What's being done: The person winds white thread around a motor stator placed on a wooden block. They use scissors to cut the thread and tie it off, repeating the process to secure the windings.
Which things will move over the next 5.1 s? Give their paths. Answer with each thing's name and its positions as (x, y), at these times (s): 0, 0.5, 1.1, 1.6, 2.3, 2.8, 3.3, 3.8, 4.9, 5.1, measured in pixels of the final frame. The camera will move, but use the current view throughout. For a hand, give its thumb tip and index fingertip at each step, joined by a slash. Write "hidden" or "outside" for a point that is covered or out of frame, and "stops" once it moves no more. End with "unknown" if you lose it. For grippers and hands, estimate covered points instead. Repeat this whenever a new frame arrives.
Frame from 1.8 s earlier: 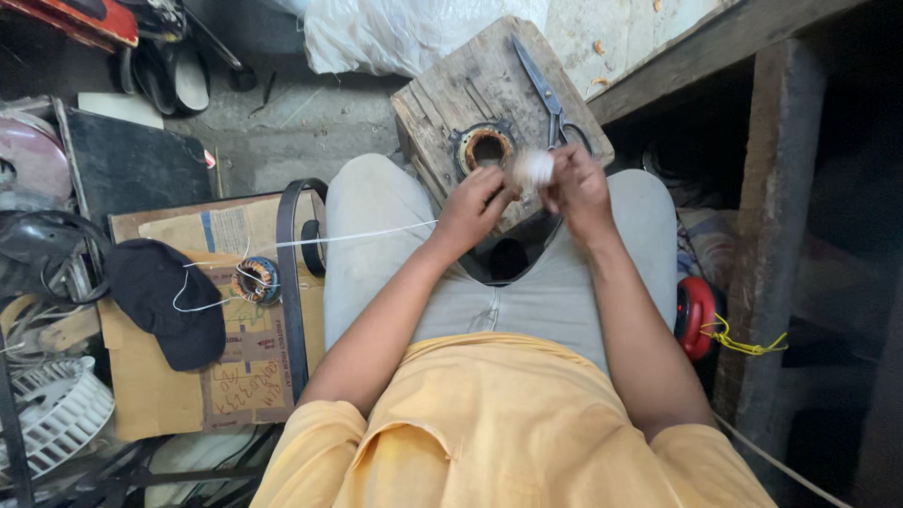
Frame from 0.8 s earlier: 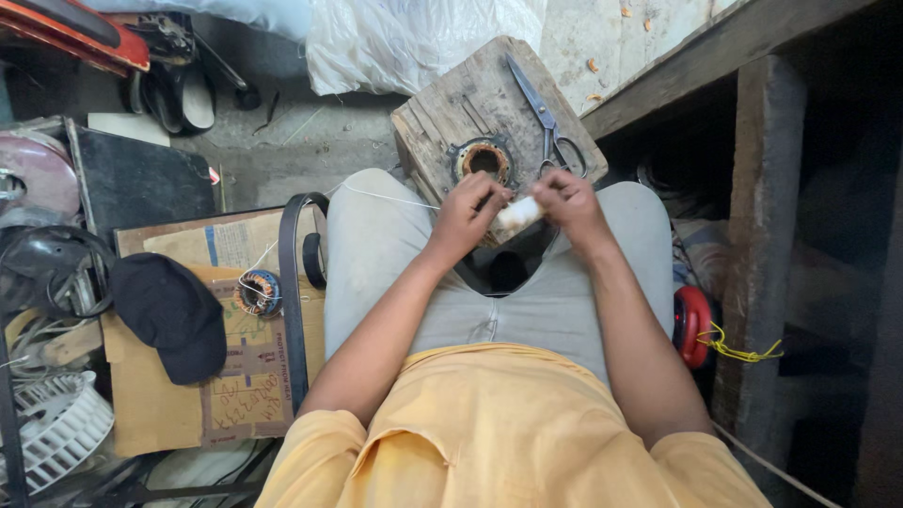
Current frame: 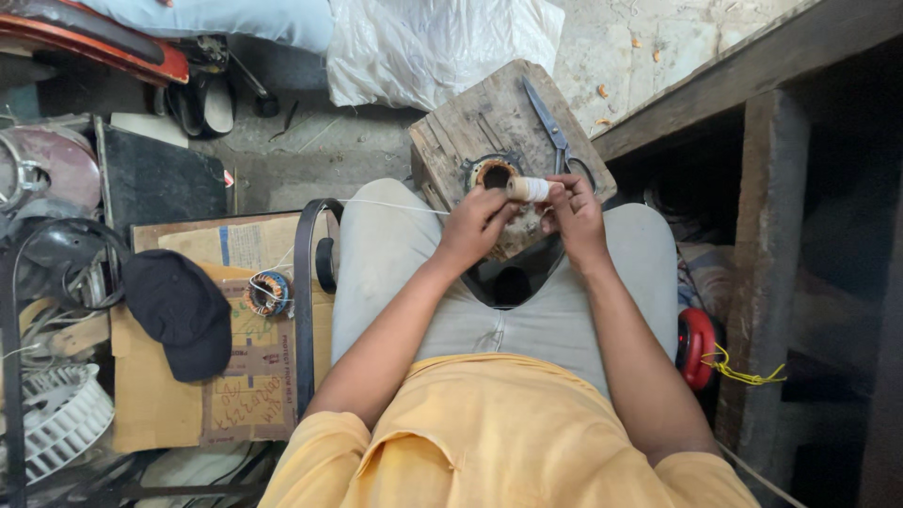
small cardboard spool of white thread: (532, 189) (529, 201) (531, 185) (604, 159) (549, 252) (512, 243) (572, 207) (512, 249) (515, 210) (491, 224)
left hand: (514, 209)/(515, 203) (525, 211)/(513, 210) (506, 213)/(505, 204) (473, 276)/(490, 267) (474, 235)/(483, 231) (481, 252)/(490, 245) (476, 272)/(494, 265) (480, 254)/(491, 243) (500, 259)/(502, 263) (503, 252)/(505, 251)
right hand: (556, 185)/(548, 183) (546, 196)/(549, 190) (547, 194)/(556, 184) (610, 182)/(616, 173) (577, 231)/(564, 227) (533, 241)/(541, 234) (573, 211)/(567, 210) (526, 227)/(532, 226) (537, 206)/(534, 209) (507, 226)/(511, 218)

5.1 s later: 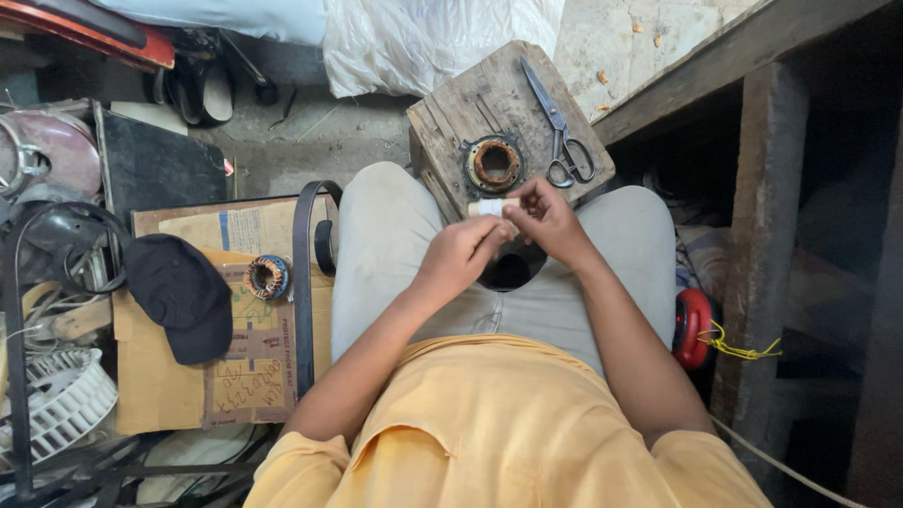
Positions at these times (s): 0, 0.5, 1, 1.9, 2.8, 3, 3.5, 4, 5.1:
small cardboard spool of white thread: (492, 207) (489, 240) (460, 238) (435, 183) (428, 154) (438, 160) (412, 156) (184, 236) (247, 316)
left hand: (504, 233)/(506, 232) (499, 259)/(494, 222) (472, 251)/(468, 223) (446, 199)/(448, 180) (419, 157)/(450, 179) (430, 166)/(449, 174) (418, 175)/(427, 165) (234, 243)/(206, 239) (263, 318)/(229, 328)
right hand: (508, 209)/(512, 202) (506, 246)/(498, 223) (561, 208)/(553, 190) (638, 163)/(616, 160) (601, 153)/(591, 163) (596, 152)/(582, 166) (583, 155)/(571, 176) (573, 155)/(565, 171) (586, 151)/(581, 163)

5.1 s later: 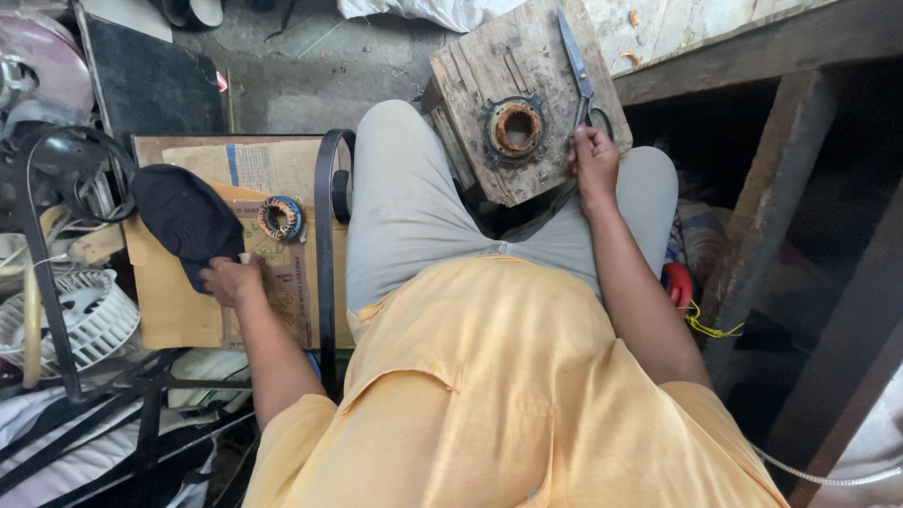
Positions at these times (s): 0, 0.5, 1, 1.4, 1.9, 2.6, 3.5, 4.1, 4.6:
large cone of white thread: hidden hidden hidden hidden outside (479, 188) (308, 138) (494, 170) (562, 139)
length of white thread: hidden hidden hidden hidden hidden hidden (532, 141) (575, 187) (517, 173)
left hand: (257, 256)/(225, 263) (270, 80)/(220, 68) outside outside outside (470, 188)/(467, 148) (264, 130)/(280, 136) (486, 156)/(465, 147) (493, 171)/(493, 177)
right hand: (579, 128)/(572, 139) (592, 127)/(578, 141) (592, 124)/(578, 143) (589, 125)/(576, 143) (588, 129)/(575, 146) (510, 181)/(491, 155) (723, 119)/(708, 154) (495, 211)/(517, 138) (569, 155)/(596, 121)

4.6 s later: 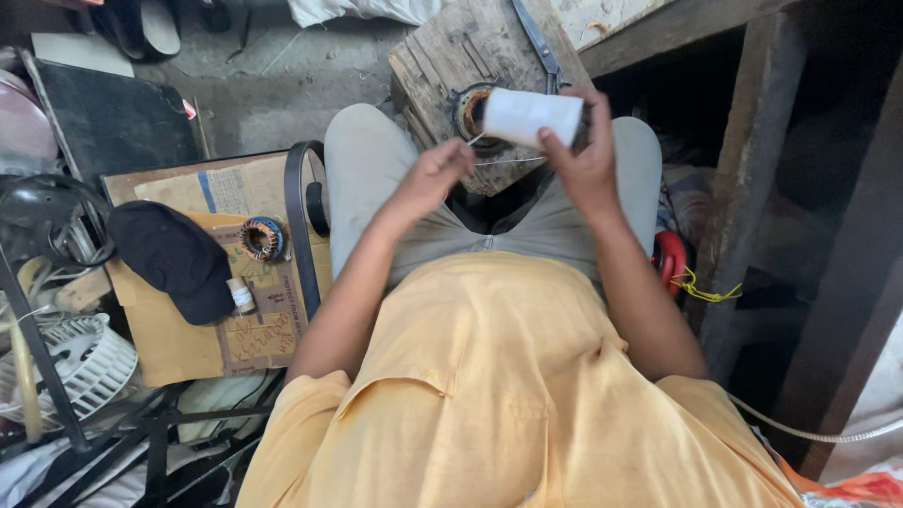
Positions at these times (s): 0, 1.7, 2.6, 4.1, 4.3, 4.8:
large cone of white thread: (533, 119) (615, 122) (616, 120) (554, 128) (562, 124) (570, 98)
length of white thread: (494, 159) (339, 130) (331, 159) (280, 170) stops
left hand: (468, 160)/(470, 167) (160, 167)/(145, 114) (299, 137)/(300, 146) (449, 170)/(436, 177) (411, 162)/(411, 166) (380, 162)/(377, 171)
right hand: (542, 134)/(565, 96) (652, 118)/(637, 98) (653, 112)/(637, 97) (586, 124)/(579, 106) (601, 113)/(574, 112) (600, 94)/(557, 97)

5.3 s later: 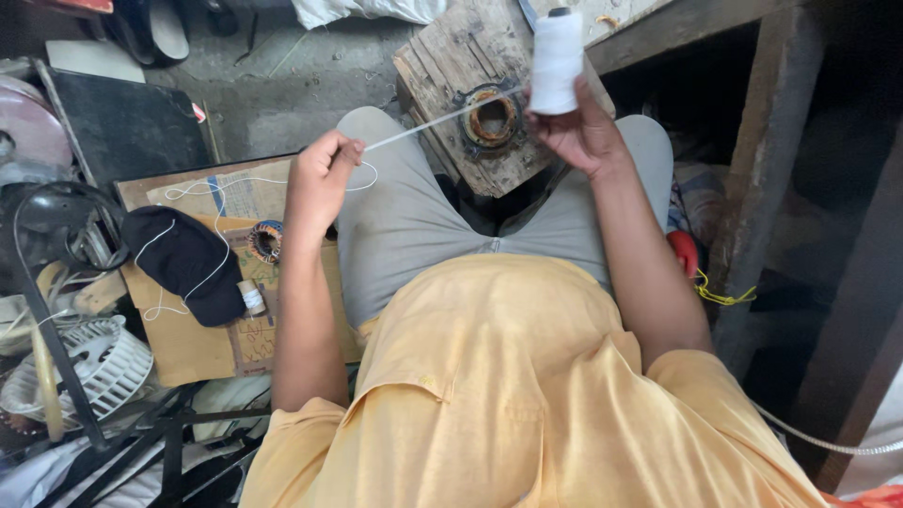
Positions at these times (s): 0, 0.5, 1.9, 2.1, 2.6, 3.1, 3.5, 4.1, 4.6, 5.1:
large cone of white thread: (556, 62) (502, 24) stops
large metal scissors: (529, 17) (529, 17) (532, 136) (486, 149) (493, 155) (456, 127) (455, 127) (456, 125) (456, 121) (459, 109)
length of white thread: (275, 181) (261, 172) (264, 186) (263, 187) (263, 186) (256, 182) (259, 180) stops
left hand: (355, 142)/(354, 157) (345, 82)/(338, 98) (401, 150)/(402, 151) (401, 154)/(404, 155) (389, 144)/(392, 147) (395, 148)/(399, 152) (396, 147)/(399, 152) (401, 152)/(403, 156) (413, 73)/(417, 55) (427, 76)/(448, 74)
right hand: (583, 76)/(543, 72) (505, 62)/(510, 2) (562, 187)/(556, 190) (510, 187)/(526, 201) (516, 192)/(528, 207) (482, 159)/(494, 178) (482, 159)/(496, 176) (483, 157)/(494, 174) (484, 159)/(489, 171) (499, 152)/(489, 169)

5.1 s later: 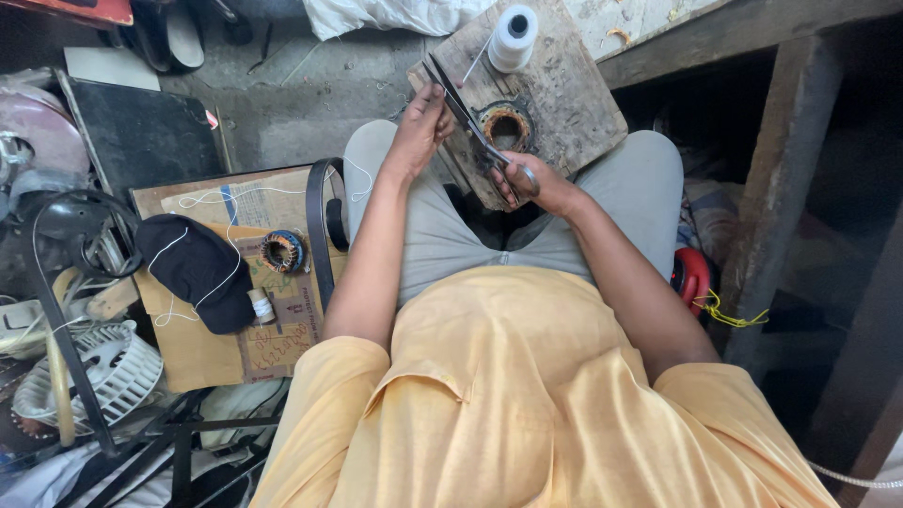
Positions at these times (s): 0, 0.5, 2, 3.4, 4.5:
large cone of white thread: (512, 40) (512, 40) (512, 40) (286, 117) (235, 367)
large metal scissors: (473, 126) (475, 127) (486, 122) (583, 103) (574, 108)
length of white thread: (275, 189) (277, 187) (278, 194) (223, 258) (223, 258)
left hand: (438, 90)/(459, 88) (439, 91)/(462, 88) (461, 100)/(466, 97) (296, 142)/(254, 107) (188, 287)/(143, 288)
right hand: (510, 167)/(499, 183) (513, 164)/(499, 180) (533, 162)/(512, 173) (591, 124)/(598, 122) (576, 130)/(582, 127)

